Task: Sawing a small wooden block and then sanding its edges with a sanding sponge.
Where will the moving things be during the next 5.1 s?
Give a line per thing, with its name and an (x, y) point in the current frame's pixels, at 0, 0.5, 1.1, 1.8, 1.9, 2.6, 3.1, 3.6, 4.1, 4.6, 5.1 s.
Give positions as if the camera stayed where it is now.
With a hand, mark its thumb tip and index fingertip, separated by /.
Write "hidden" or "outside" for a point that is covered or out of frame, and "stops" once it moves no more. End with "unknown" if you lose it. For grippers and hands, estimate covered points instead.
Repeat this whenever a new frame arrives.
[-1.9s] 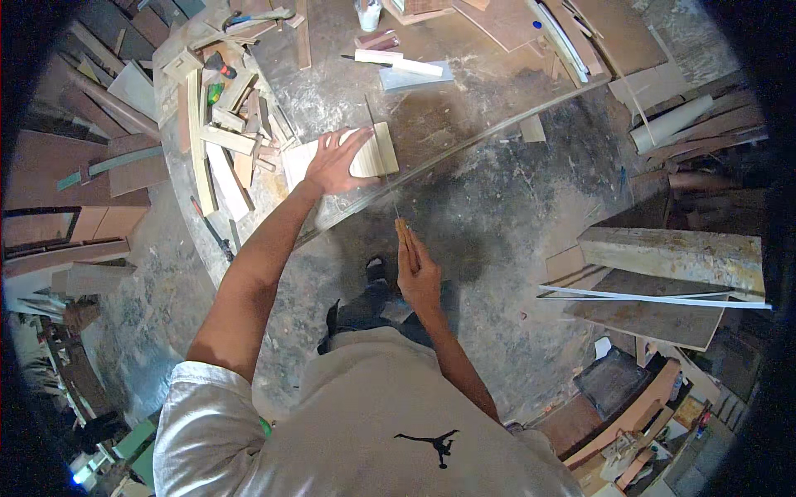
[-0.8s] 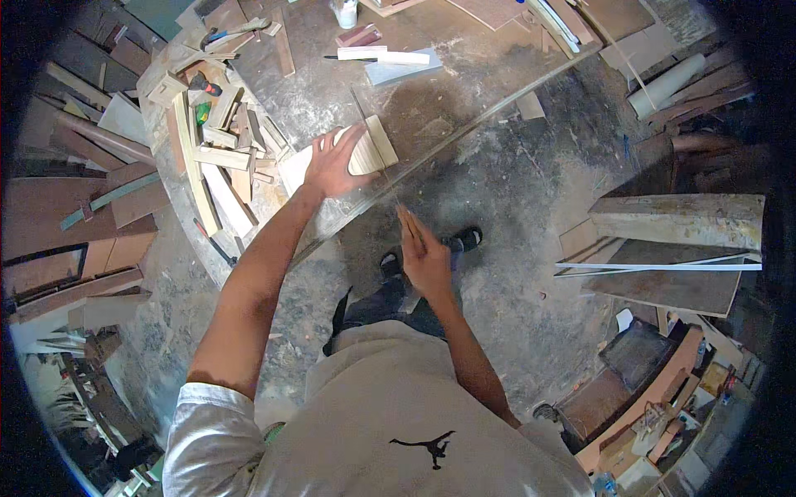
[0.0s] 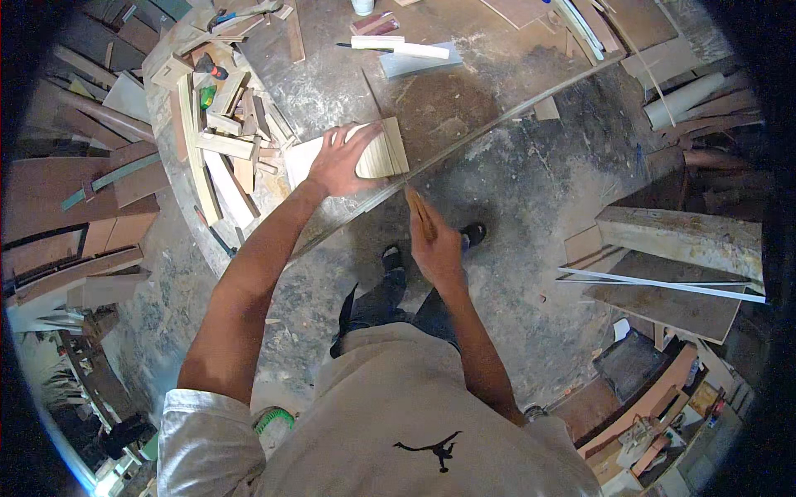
hand saw with wooden handle: (397, 163) (392, 154) (392, 167) (390, 141) (393, 153) (408, 152) (402, 159) (403, 159) (402, 141) (405, 150) (396, 136)
left hand: (382, 184)/(380, 127) (383, 184)/(380, 128) (384, 173)/(371, 120) (383, 175)/(374, 121) (381, 178)/(372, 123) (384, 170)/(371, 115) (386, 146)/(366, 110) (373, 113)/(363, 113) stops
right hand: (417, 217)/(419, 198) (403, 207)/(407, 189) (409, 217)/(412, 197) (411, 197)/(409, 175) (415, 209)/(414, 187) (426, 213)/(430, 196) (421, 219)/(427, 200) (418, 225)/(425, 208) (416, 210)/(421, 189) (417, 213)/(423, 191) (411, 201)/(418, 182)

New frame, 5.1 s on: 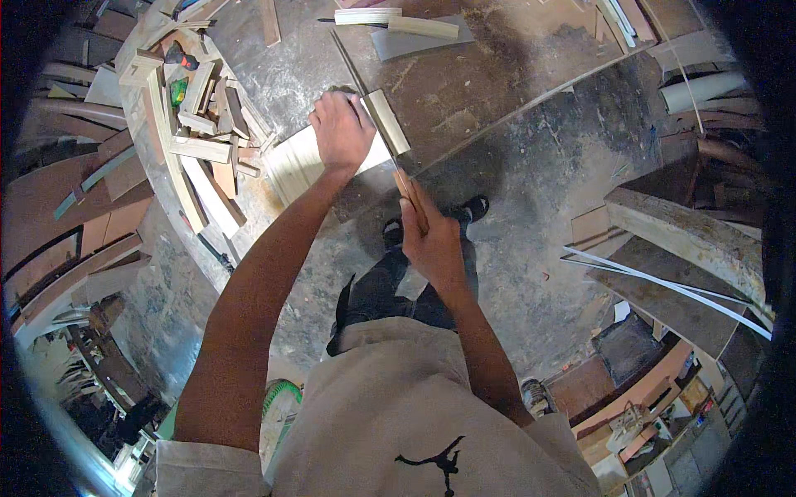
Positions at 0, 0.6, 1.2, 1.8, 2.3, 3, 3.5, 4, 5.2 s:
hand saw with wooden handle: (388, 144) (415, 154) (517, 127) (501, 33) (521, 11) outside stops
wide striped wooden board: (323, 152) (323, 152) (323, 149) (281, 71) stops
small wooden block: (391, 122) (391, 122) (391, 122) (382, 111) (363, 127) (333, 144) (305, 194) (337, 194) (254, 228)
maroon sanding block: outside outside outside outside outside outside outside (366, 195) (255, 179)
left hand: (357, 101)/(347, 101) (357, 100)/(348, 99) (368, 171)/(342, 105) (397, 120)/(363, 102) (376, 130)/(357, 122) (328, 148)/(326, 130) (300, 184)/(301, 175) (340, 182)/(342, 166) (219, 249)/(218, 215)
right hand: (408, 213)/(417, 188) (430, 223)/(443, 192) (519, 195)/(530, 164) (526, 92)/(522, 59) (532, 75)/(539, 48) (376, 5)/outside (350, 28)/(335, 3) (399, 171)/(332, 170) (259, 145)/(250, 160)

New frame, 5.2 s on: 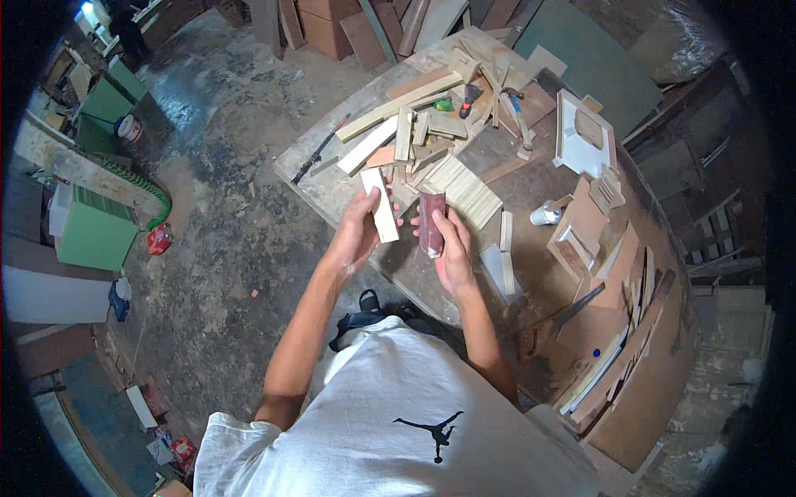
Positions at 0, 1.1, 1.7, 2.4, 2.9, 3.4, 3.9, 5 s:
small wooden block: (379, 205) (377, 199) (372, 199) (355, 177) (392, 210) (394, 210) (384, 208) (374, 204)
maroon sanding block: (432, 222) (389, 224) (384, 223) (408, 220) (423, 205) (426, 206) (418, 207) (408, 201)
left hand: (377, 190)/(390, 183) (379, 201)/(377, 190) (375, 200)/(375, 189) (344, 174)/(359, 156) (380, 218)/(388, 201) (379, 214)/(389, 198) (370, 208)/(381, 196) (363, 206)/(373, 193)
right hand: (439, 214)/(425, 204) (391, 213)/(393, 198) (383, 220)/(386, 207) (415, 207)/(409, 195) (425, 202)/(423, 187) (414, 215)/(416, 189) (407, 213)/(409, 187) (393, 212)/(402, 189)

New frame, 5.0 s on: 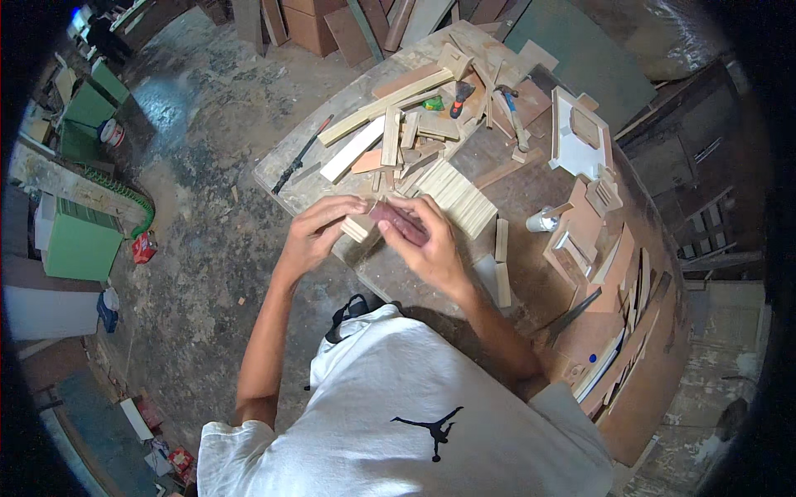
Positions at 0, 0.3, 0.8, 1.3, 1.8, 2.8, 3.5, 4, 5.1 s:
small wooden block: (361, 222) (358, 224) (326, 240) (319, 249) (357, 251) (349, 247) (328, 203) (336, 208) (357, 222)
maroon sanding block: (399, 224) (400, 220) (364, 244) (363, 234) (397, 249) (399, 243) (407, 224) (405, 228) (407, 237)
left hand: (348, 223)/(359, 209) (339, 222)/(350, 205) (321, 237)/(331, 221) (306, 253)/(313, 235) (341, 252)/(351, 235) (344, 257)/(346, 232) (317, 210)/(311, 192) (326, 215)/(324, 196) (354, 232)/(351, 206)
right hand: (381, 232)/(391, 204) (381, 227)/(389, 202) (354, 248)/(363, 218) (346, 247)/(353, 220) (380, 255)/(389, 232) (386, 245)/(393, 229) (389, 235)/(411, 201) (390, 241)/(412, 203) (394, 252)/(413, 212)

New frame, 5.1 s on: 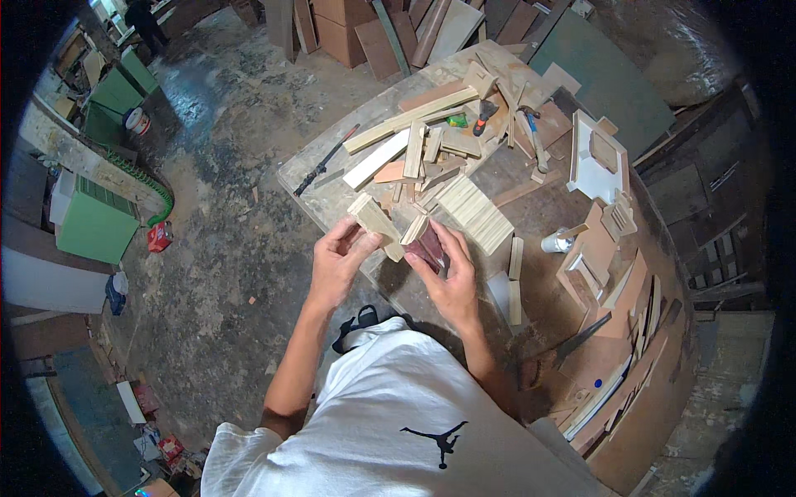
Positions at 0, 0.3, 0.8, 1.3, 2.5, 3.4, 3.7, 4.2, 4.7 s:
small wooden block: (377, 226) (378, 232) (375, 239) (356, 213) (399, 239) (387, 245) (374, 223) (392, 229) (396, 248)
left hand: (373, 235)/(373, 211) (379, 245)/(374, 219) (376, 252)/(371, 229) (349, 225)/(341, 206) (398, 260)/(397, 227) (388, 265)/(387, 237) (372, 229)/(375, 217) (385, 234)/(389, 219) (396, 261)/(400, 245)
right hand: (411, 258)/(432, 221) (410, 265)/(430, 228) (405, 272)/(422, 233) (417, 264)/(433, 230) (413, 270)/(434, 235) (412, 269)/(427, 229) (422, 273)/(439, 242) (417, 272)/(435, 237) (417, 270)/(433, 229)

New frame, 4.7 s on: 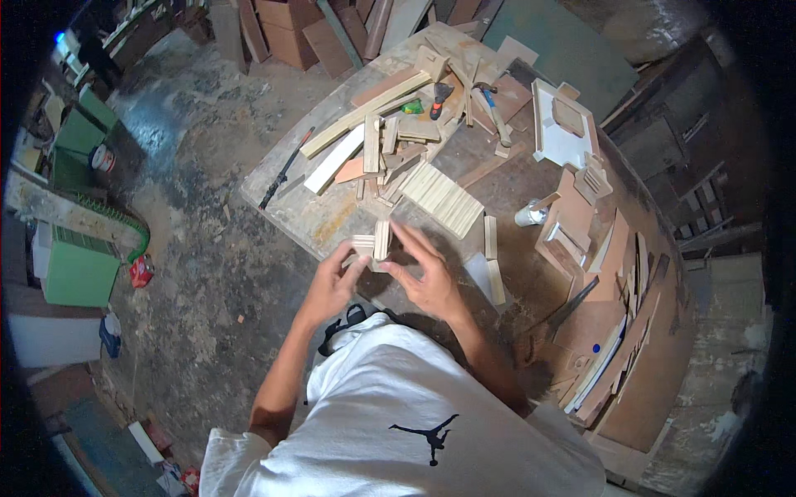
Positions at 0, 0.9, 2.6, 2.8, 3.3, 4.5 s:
small wooden block: (363, 247) (344, 237) (368, 240) (368, 233) (385, 237) (356, 237)
maroon sanding block: (382, 244) (393, 295) (401, 255) (405, 251) (404, 241) (394, 247)
left hand: (365, 260)/(367, 244) (331, 230)/(335, 219) (365, 248)/(364, 226) (364, 241)/(363, 221) (381, 249)/(379, 226) (350, 246)/(341, 218)
right hand: (386, 267)/(397, 223) (409, 275)/(393, 275) (402, 271)/(415, 235) (403, 271)/(416, 232) (397, 267)/(416, 220) (389, 261)/(400, 221)

